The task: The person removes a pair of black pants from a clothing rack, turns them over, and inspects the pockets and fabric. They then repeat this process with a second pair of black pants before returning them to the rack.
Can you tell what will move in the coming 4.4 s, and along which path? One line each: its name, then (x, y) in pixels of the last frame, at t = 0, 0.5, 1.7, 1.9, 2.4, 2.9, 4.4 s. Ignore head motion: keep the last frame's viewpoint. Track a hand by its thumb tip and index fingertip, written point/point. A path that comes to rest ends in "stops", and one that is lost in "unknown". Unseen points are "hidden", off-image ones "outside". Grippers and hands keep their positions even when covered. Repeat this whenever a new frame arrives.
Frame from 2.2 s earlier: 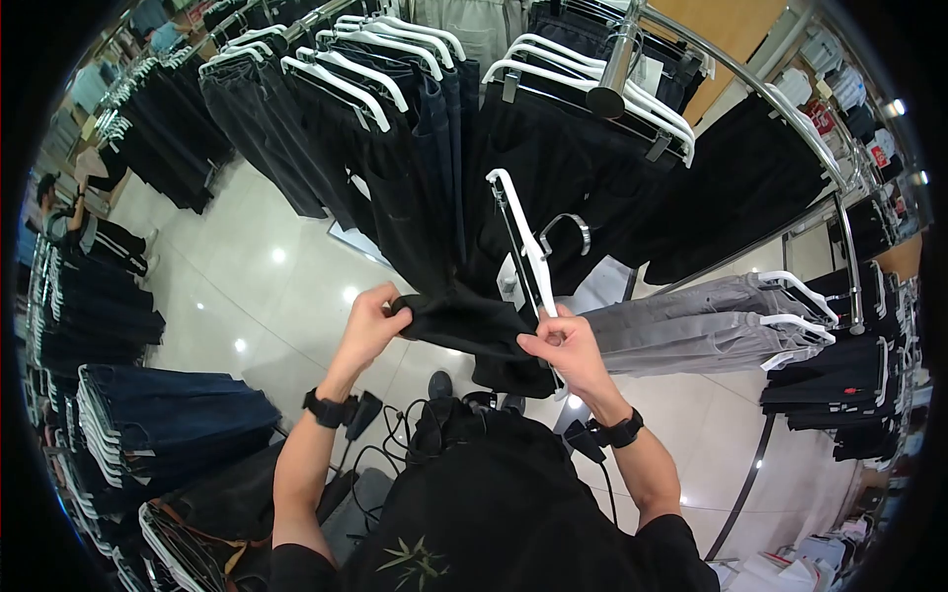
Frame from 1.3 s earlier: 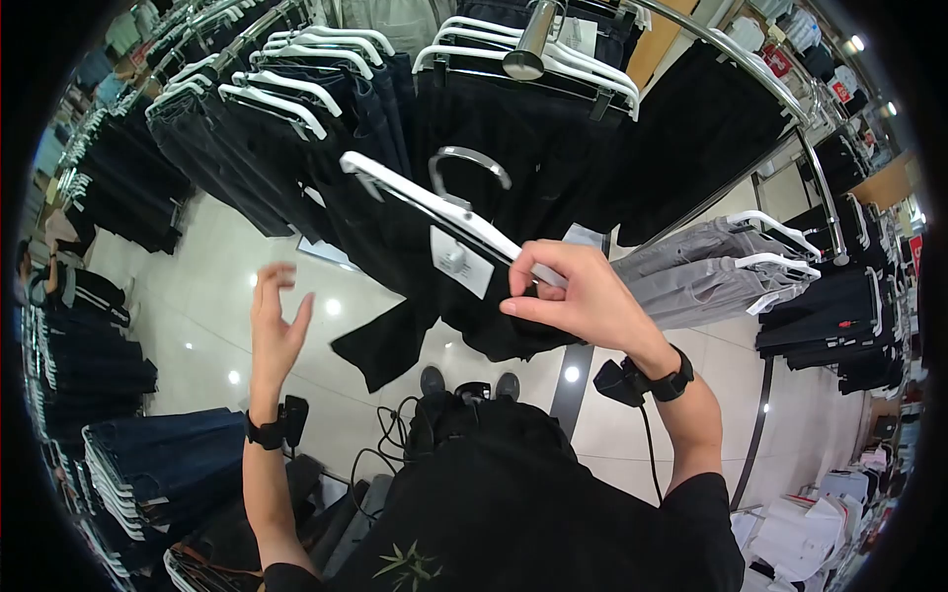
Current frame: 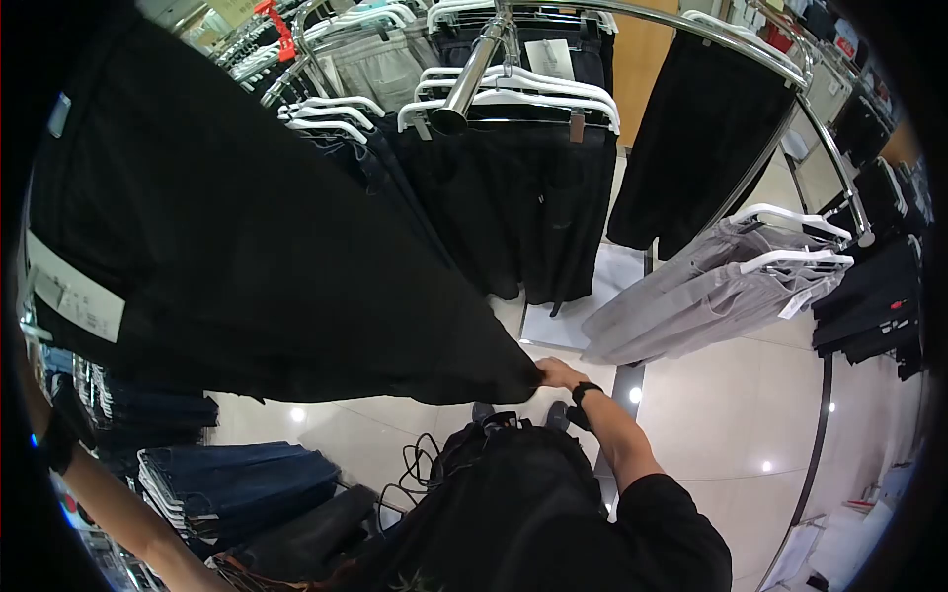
black pants with white tag on white hanger: (267, 274) (324, 329) (443, 344) (454, 339) (442, 356) (434, 362) (427, 362)
right hand: (531, 387)/(529, 374) (587, 363)/(591, 365) (403, 368)/(416, 341) (410, 349)/(425, 341) (494, 335)/(491, 326) (442, 383)/(442, 384) (488, 336)/(478, 331)

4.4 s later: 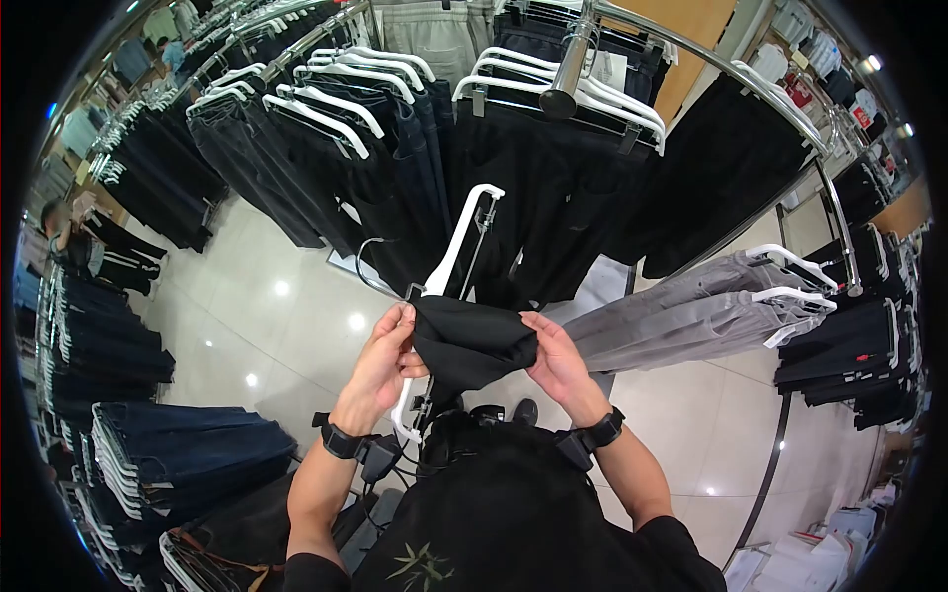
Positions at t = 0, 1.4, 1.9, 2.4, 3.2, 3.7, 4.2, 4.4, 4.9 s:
black pants with white tag on white hanger: (467, 340) (453, 312) (461, 308) (459, 325) (446, 333) (423, 339) (417, 343) (416, 346) (403, 331)
left hand: (413, 308)/(411, 322) (413, 315)/(416, 326) (417, 320)/(413, 329) (418, 325)/(402, 335) (418, 344)/(399, 352) (391, 355)/(377, 357) (358, 343)/(349, 354) (354, 348)/(339, 359) (317, 358)/(289, 374)
right hand: (528, 321)/(517, 316) (494, 321)/(484, 314) (511, 303)/(483, 301) (481, 336)/(511, 363) (497, 300)/(486, 311) (527, 324)/(517, 307) (482, 430)/(467, 424) (478, 433)/(459, 425) (551, 351)/(546, 352)

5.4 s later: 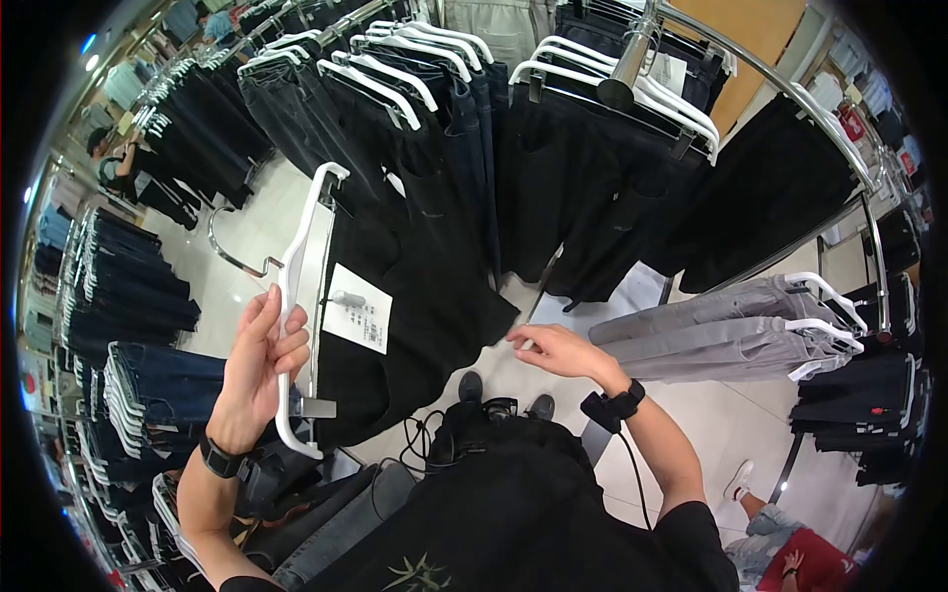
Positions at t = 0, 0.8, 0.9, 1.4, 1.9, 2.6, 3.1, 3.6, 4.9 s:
black pants with white tag on white hanger: (407, 318) (470, 345) (495, 372) (512, 410) (525, 403) (511, 388) (481, 363) (433, 323) (376, 222)
left hand: (271, 287)/(283, 295) (381, 436)/(389, 404) (387, 446)/(391, 420) (400, 456)/(388, 447) (414, 443)/(406, 434) (395, 409)/(389, 398) (400, 359)/(391, 338) (361, 309)/(327, 307) (328, 98)/(332, 106)
right hand: (519, 355)/(513, 339) (547, 362)/(549, 343) (562, 403)/(561, 391) (578, 481)/(586, 468) (582, 477)/(589, 466) (596, 443)/(590, 433) (567, 357)/(562, 345) (508, 297)/(507, 278) (548, 391)/(545, 382)

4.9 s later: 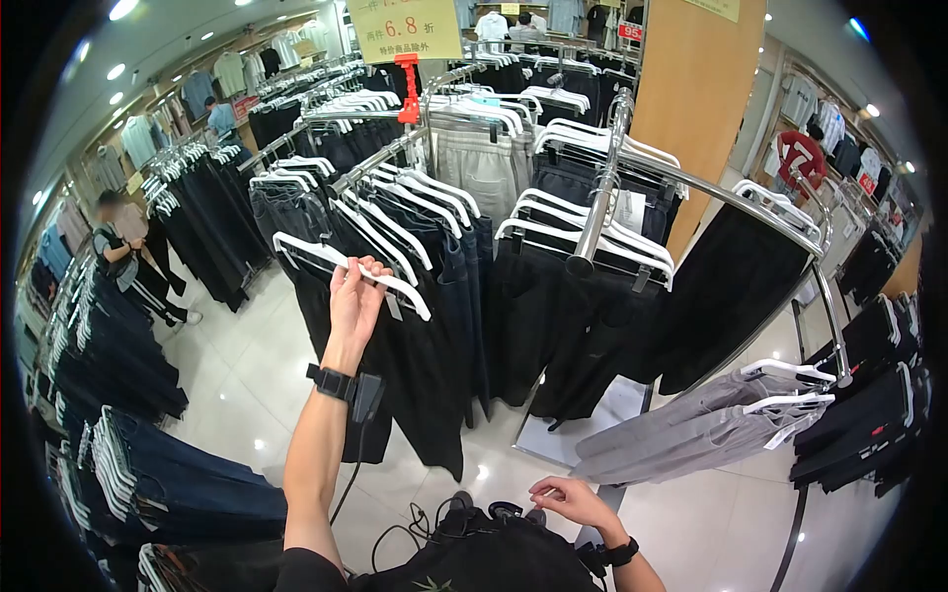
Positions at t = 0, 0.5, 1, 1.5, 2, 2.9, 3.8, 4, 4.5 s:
black pants with white tag on white hanger: (385, 363) (390, 316) (393, 317) (373, 303) (379, 289) stops
black pants with blue tag on white hanger: (575, 326) (575, 326) (575, 326) (575, 326) (575, 326) (576, 312) (577, 323) (566, 339) (564, 395)
left hand: (352, 258)/(355, 265) (368, 225)/(373, 229) (369, 230)/(377, 235) (352, 245)/(365, 249) (385, 455)/(379, 458) (422, 457)/(416, 460) (450, 389)/(443, 385) (450, 384)/(445, 379) (480, 348)/(480, 340)
right hand: (537, 499)/(534, 492) (534, 496)/(532, 489) (533, 495)/(535, 488) (518, 495)/(521, 490) (525, 462)/(531, 458) (622, 262)/(631, 254) (631, 272)/(641, 271) (631, 299)/(641, 298) (626, 365)/(635, 364)

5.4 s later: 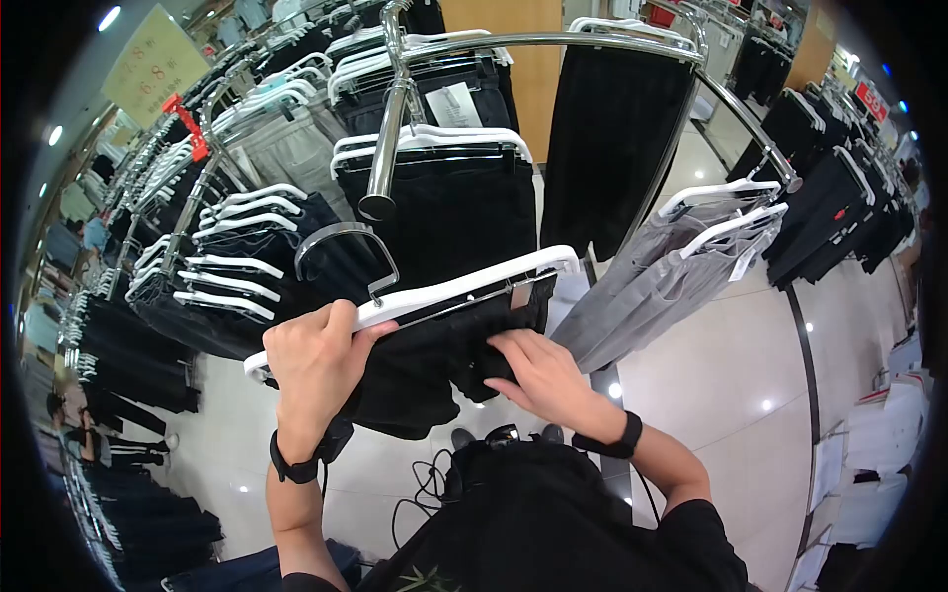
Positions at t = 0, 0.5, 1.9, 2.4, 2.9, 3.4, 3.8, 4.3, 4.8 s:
black pants with blue tag on white hanger: (437, 355) (424, 351) (436, 361) (433, 352) (438, 372) (444, 375) (439, 373) (425, 380) (427, 368)
left hand: (389, 324)/(340, 340) (364, 323)/(325, 346) (382, 330)/(333, 347) (338, 386)/(323, 390) (413, 408)/(404, 371) (416, 390)/(413, 364) (408, 399)/(386, 398) (335, 359)/(307, 341) (320, 360)/(304, 373)
right hand: (494, 380)/(497, 341) (476, 356)/(492, 335) (455, 348)/(461, 300) (457, 290)/(477, 274) (421, 335)/(438, 315) (435, 322)/(455, 302) (439, 308)/(457, 291) (416, 339)/(430, 321) (486, 397)/(492, 377)

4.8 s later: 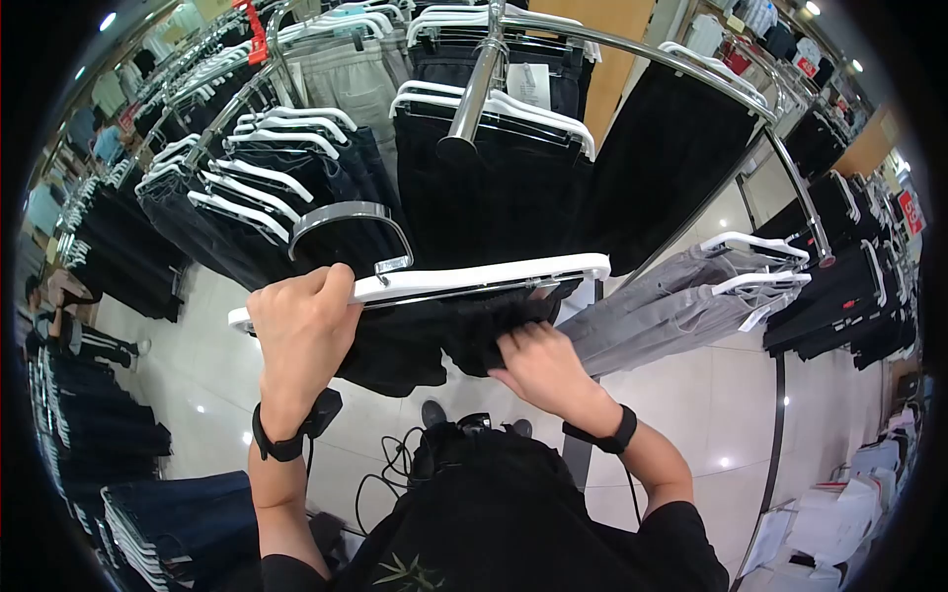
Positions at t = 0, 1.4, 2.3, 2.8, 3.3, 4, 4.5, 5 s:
black pants with blue tag on white hanger: (437, 333) (481, 355) (443, 419) (408, 406) (391, 408) (396, 386) (402, 371) (418, 370)
left hand: (348, 295)/(330, 304) (428, 333)/(444, 324) (368, 409)/(364, 422) (339, 402)/(330, 395) (326, 411)/(322, 398) (342, 392)/(327, 388) (344, 358)/(332, 352) (363, 352)/(350, 344)
right hand: (498, 377)/(511, 358) (524, 418)/(503, 399) (516, 372)/(526, 329) (542, 335)/(487, 347) (503, 365)/(494, 357) (492, 375)/(490, 371) (493, 367)/(489, 364) (510, 372)/(505, 366)

